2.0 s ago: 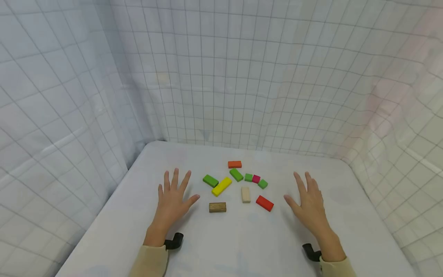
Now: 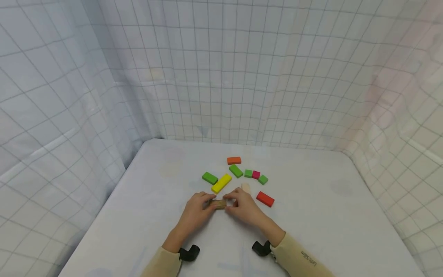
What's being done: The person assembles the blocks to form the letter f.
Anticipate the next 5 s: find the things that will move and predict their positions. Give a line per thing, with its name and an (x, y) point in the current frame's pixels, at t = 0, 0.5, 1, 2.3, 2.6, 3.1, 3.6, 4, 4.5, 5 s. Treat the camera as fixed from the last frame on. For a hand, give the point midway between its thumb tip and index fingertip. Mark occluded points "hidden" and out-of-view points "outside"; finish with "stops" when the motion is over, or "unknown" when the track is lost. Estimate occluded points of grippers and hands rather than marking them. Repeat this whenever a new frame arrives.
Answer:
brown wooden block: (218, 205) (218, 206) (219, 206) (226, 204) (227, 209) (228, 213) stops
left hand: (209, 201) (209, 204) (210, 205) (217, 205) (219, 207) (219, 214) stops
right hand: (217, 203) (217, 206) (217, 205) (221, 195) (220, 200) (220, 204) (221, 209) (222, 209) (221, 209) (222, 200)

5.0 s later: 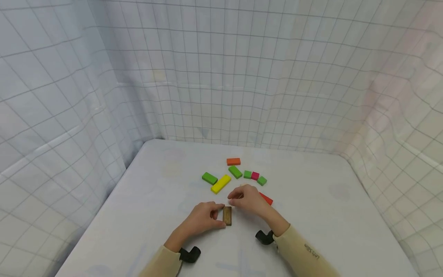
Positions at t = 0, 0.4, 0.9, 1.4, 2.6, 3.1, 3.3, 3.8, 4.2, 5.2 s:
long yellow block: (221, 184) (221, 184) (221, 184) (221, 184) (222, 184) (221, 182) (224, 180) (227, 180) (231, 182) (230, 194)
right hand: (222, 200) (223, 187) (221, 177) (220, 177) (221, 180) (219, 176) (220, 174) (222, 171) (225, 172) (222, 182)

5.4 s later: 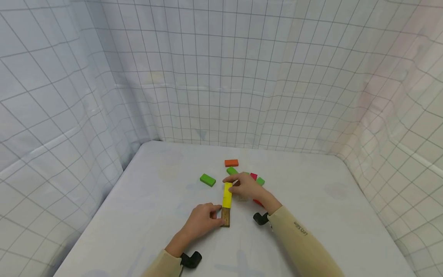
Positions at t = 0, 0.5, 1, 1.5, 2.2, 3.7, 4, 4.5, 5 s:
right hand: (219, 185) (217, 192) (218, 194) (217, 196) (219, 192) (233, 193) stops

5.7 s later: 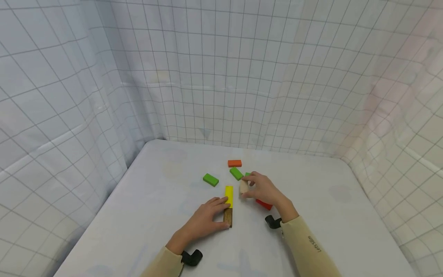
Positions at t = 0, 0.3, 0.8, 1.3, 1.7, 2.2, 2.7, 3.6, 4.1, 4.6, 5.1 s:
pale wooden block: (243, 189) (240, 184) (232, 178) stops
right hand: (234, 187) (230, 184) (223, 179) (220, 178) (220, 179) (220, 179) (220, 179) (220, 178) (220, 177) (220, 181) (222, 192)

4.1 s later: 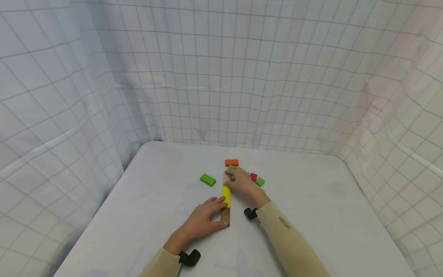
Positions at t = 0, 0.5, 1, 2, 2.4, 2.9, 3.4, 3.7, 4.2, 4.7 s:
left hand: (220, 214) (220, 214) (217, 206) (203, 180) (203, 180) (202, 180) (201, 179) (202, 178) (205, 176) (210, 177)
right hand: (217, 177) (217, 180) (219, 192) (217, 198) stops

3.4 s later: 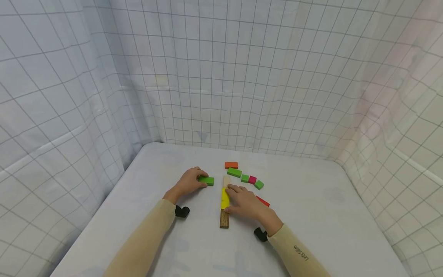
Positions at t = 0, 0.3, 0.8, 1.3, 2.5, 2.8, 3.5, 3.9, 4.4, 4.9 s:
green rectangular block: (206, 181) (208, 179) (211, 177) (216, 178) stops
left hand: (201, 181) (202, 179) (206, 177) (210, 179) (210, 179) (211, 179) (211, 177) (211, 179) stops

